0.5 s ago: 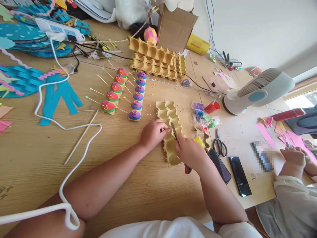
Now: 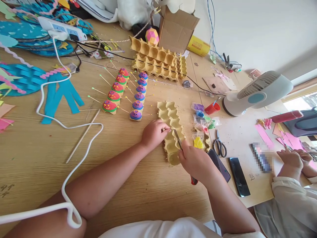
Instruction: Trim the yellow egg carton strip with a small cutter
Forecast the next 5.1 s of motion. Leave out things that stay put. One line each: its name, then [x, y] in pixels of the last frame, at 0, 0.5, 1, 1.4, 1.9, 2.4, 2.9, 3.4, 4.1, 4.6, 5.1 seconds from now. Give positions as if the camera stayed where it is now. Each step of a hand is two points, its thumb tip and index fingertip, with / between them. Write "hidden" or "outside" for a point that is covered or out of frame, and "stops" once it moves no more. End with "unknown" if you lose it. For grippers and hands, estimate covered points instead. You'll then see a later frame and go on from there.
red and black utility cutter: [179, 141] [183, 139] [178, 138] [177, 138] [175, 132] [176, 134] [177, 137] stops
right hand: [182, 149]/[183, 150] [186, 148]/[187, 150] [181, 146]/[183, 148] [179, 144]/[181, 146] [178, 141]/[179, 142] [179, 142]/[180, 144] [180, 145]/[181, 147] stops

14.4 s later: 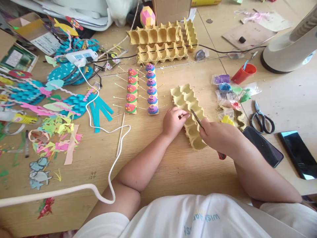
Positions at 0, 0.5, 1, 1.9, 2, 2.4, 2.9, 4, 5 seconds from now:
right hand: [208, 131]/[207, 134] [207, 131]/[207, 134] [206, 131]/[206, 134] [204, 129]/[206, 131] [203, 129]/[205, 130] [202, 128]/[204, 130] [203, 127]/[205, 128] [203, 127]/[204, 129] [204, 129]/[205, 133]

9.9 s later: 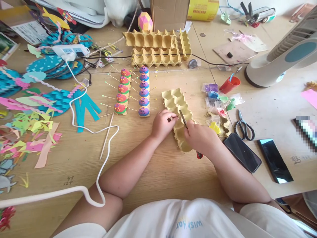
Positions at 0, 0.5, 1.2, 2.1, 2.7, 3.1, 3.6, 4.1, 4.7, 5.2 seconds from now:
right hand: [187, 129]/[190, 129] [190, 133]/[192, 136] [188, 132]/[191, 134] [189, 130]/[191, 131] [189, 129]/[192, 130] [188, 127]/[190, 128] [194, 131]/[192, 116] [193, 136]/[189, 119] [192, 136]/[188, 120] [189, 134]/[186, 119]

